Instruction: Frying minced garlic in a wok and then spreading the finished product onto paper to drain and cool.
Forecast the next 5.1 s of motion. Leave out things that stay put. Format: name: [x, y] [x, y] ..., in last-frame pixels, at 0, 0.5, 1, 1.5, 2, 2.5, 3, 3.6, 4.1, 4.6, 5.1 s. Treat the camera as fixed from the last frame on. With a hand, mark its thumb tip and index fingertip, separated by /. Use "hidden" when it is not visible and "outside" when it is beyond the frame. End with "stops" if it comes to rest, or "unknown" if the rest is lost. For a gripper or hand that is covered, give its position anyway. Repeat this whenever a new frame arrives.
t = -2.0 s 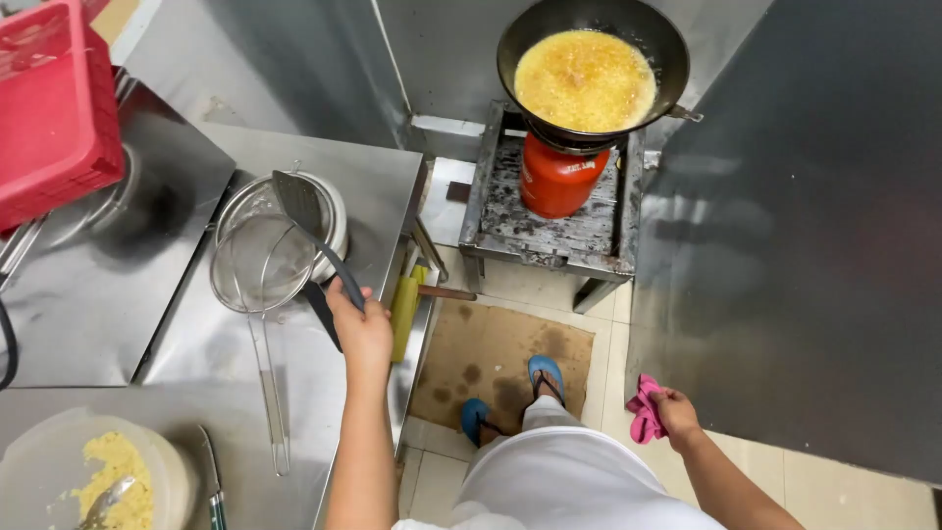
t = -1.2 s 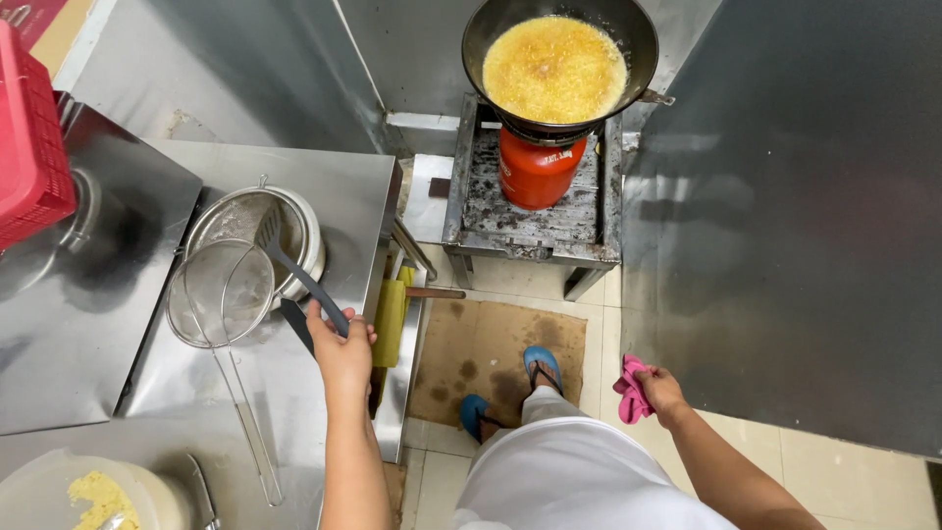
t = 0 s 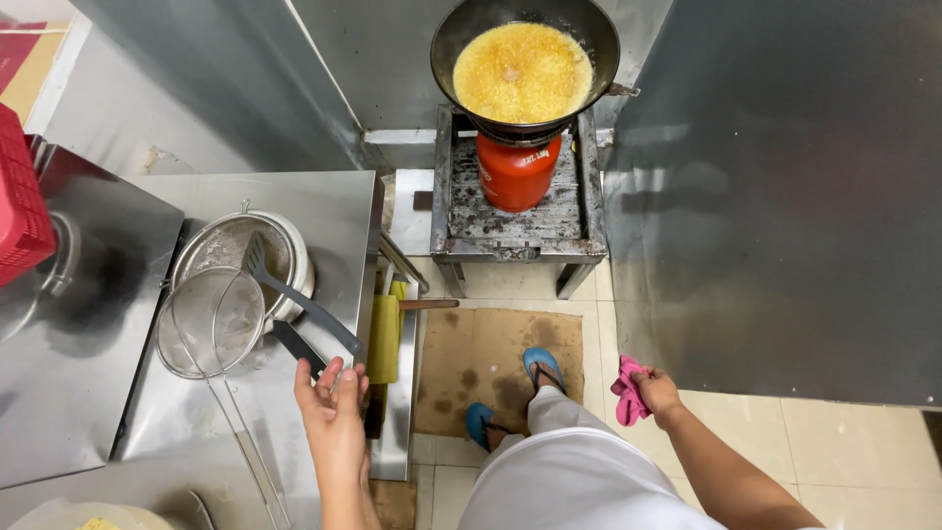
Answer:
gray slotted spatula: [291, 294] [293, 294] [290, 299] [337, 221] [489, 105] [497, 97] [505, 62] [468, 75] [482, 77] [504, 57] [526, 75]
pink cloth: [630, 390] [635, 361] [649, 151] [621, 104] [616, 113] [613, 116] [617, 114] [623, 106] stops
left hand: [343, 376]/[303, 365] [330, 352]/[295, 351] [323, 342]/[315, 336] [383, 304]/[373, 282] [442, 159]/[449, 143] [463, 134]/[466, 133] [478, 96]/[481, 94] [428, 90]/[433, 91] [446, 109]/[449, 109] [477, 96]/[478, 92] [498, 116]/[501, 112]
right hand: [635, 372]/[635, 373] [648, 348]/[635, 345] [670, 132]/[645, 120] [639, 82]/[630, 76] [622, 93]/[624, 89] [620, 99]/[622, 95] [622, 97]/[624, 90] [620, 92]/[624, 84] stops

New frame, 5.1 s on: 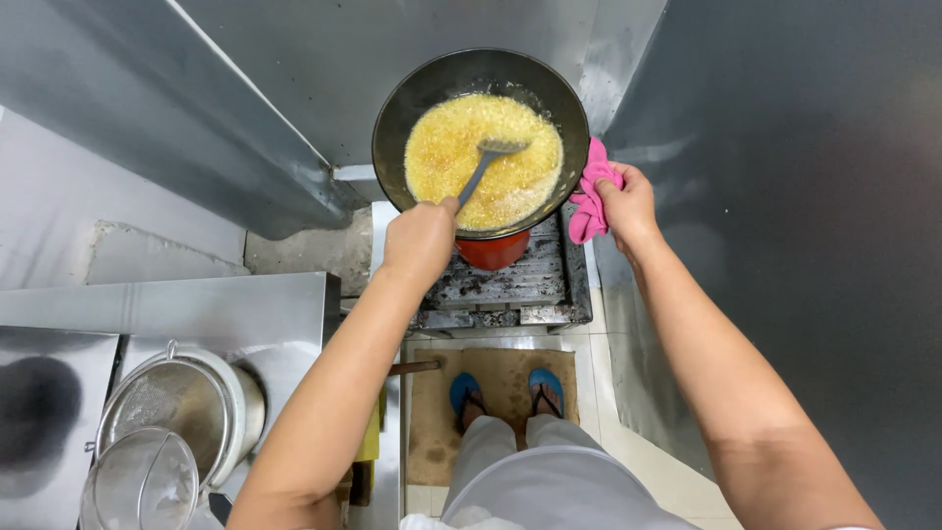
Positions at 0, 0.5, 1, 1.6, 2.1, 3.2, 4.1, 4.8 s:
gray slotted spatula: [475, 177] [445, 231] [404, 236] [454, 206] [461, 155] [411, 228] [454, 182] [477, 185]
left hand: [446, 226]/[450, 217] [401, 271]/[412, 256] [352, 278]/[360, 278] [421, 257]/[427, 250] [431, 208]/[439, 197] [375, 258]/[378, 259] [422, 232]/[431, 227] [451, 232]/[457, 229]

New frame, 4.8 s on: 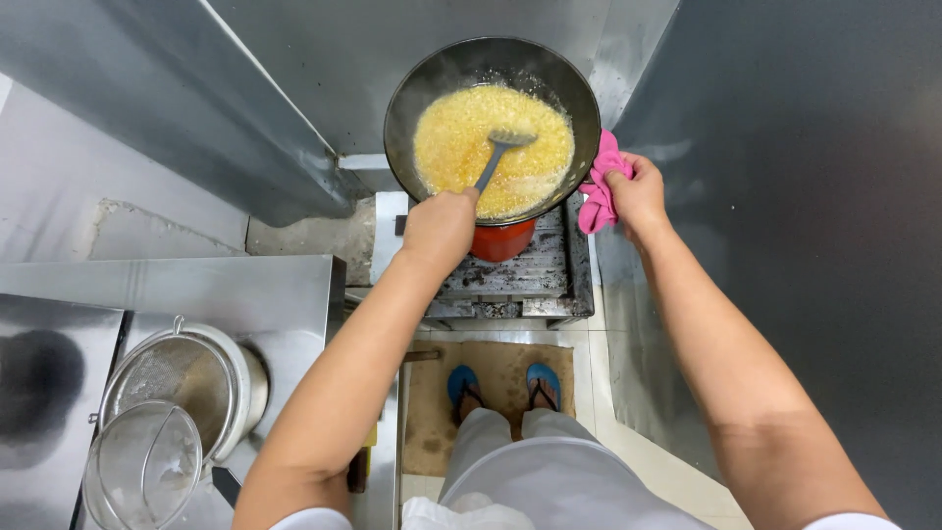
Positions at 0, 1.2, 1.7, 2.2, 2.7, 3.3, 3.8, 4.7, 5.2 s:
gray slotted spatula: [489, 168] [444, 211] [480, 157] [444, 157] [424, 199] [428, 222] [452, 163] [464, 200] [417, 197]
left hand: [461, 215]/[467, 212] [411, 251]/[414, 243] [452, 205]/[453, 197] [413, 200]/[419, 201] [396, 246]/[403, 245] [386, 253]/[393, 258] [420, 204]/[429, 198] [428, 240]/[435, 231] [378, 225]/[381, 227]

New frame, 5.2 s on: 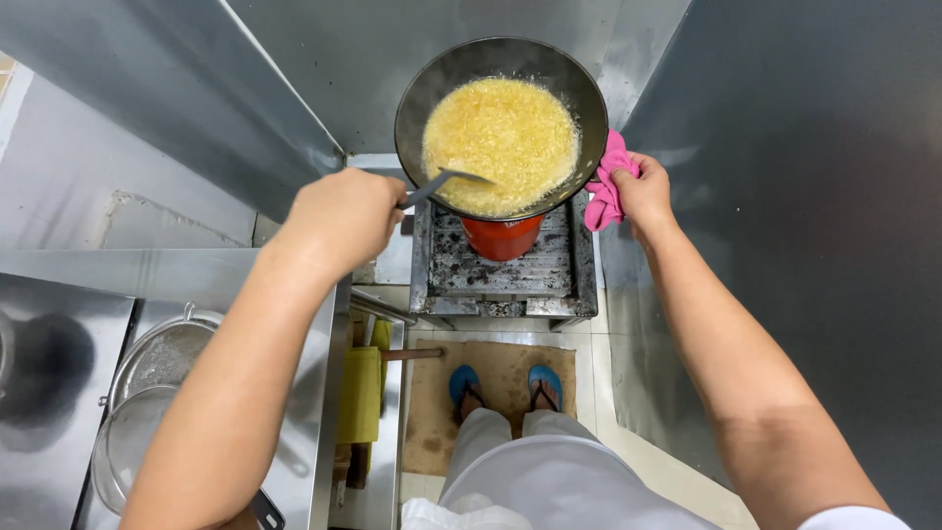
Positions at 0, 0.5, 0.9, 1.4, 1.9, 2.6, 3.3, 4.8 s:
gray slotted spatula: [428, 187] [462, 198] [486, 154] [463, 159] [442, 200] [448, 201] [486, 142] [451, 209]
left hand: [390, 213]/[393, 216] [427, 237]/[426, 234] [459, 195]/[461, 188] [430, 197]/[440, 195] [406, 238]/[415, 237] [411, 236]/[418, 234] [460, 191]/[466, 184] [411, 247]/[419, 244]

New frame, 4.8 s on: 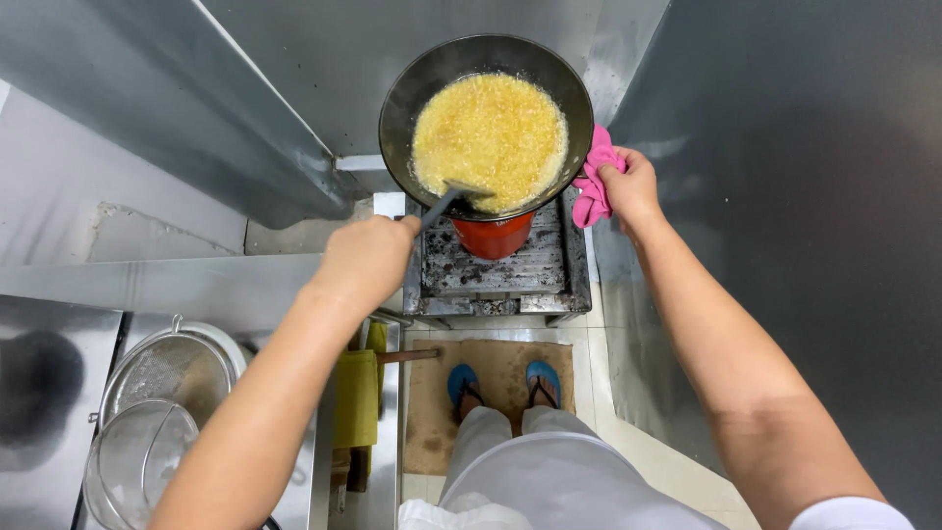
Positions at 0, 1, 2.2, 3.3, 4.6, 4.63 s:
gray slotted spatula: [437, 209] [447, 161] [450, 187] [475, 197] [482, 159] [482, 156]
left hand: [398, 249]/[406, 245] [412, 204]/[423, 199] [410, 229]/[421, 220] [443, 240]/[445, 231] [450, 208]/[453, 200] [450, 205]/[453, 196]

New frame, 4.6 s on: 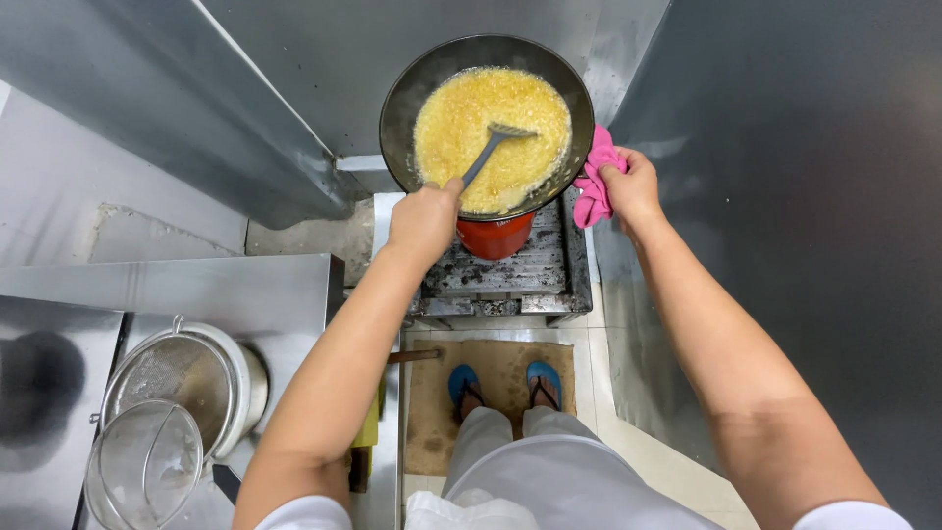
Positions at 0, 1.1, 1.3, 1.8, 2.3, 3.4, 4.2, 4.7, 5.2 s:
gray slotted spatula: [483, 158] [425, 208] [420, 203] [450, 179] [451, 177] [486, 189] [466, 196] [472, 199] [491, 189]
left hand: [452, 206]/[454, 198] [385, 243]/[394, 239] [374, 240]/[385, 240] [416, 234]/[425, 219] [427, 232]/[434, 221] [470, 242]/[476, 237] [458, 250]/[461, 249] [464, 256]/[469, 243] [478, 240]/[482, 235]

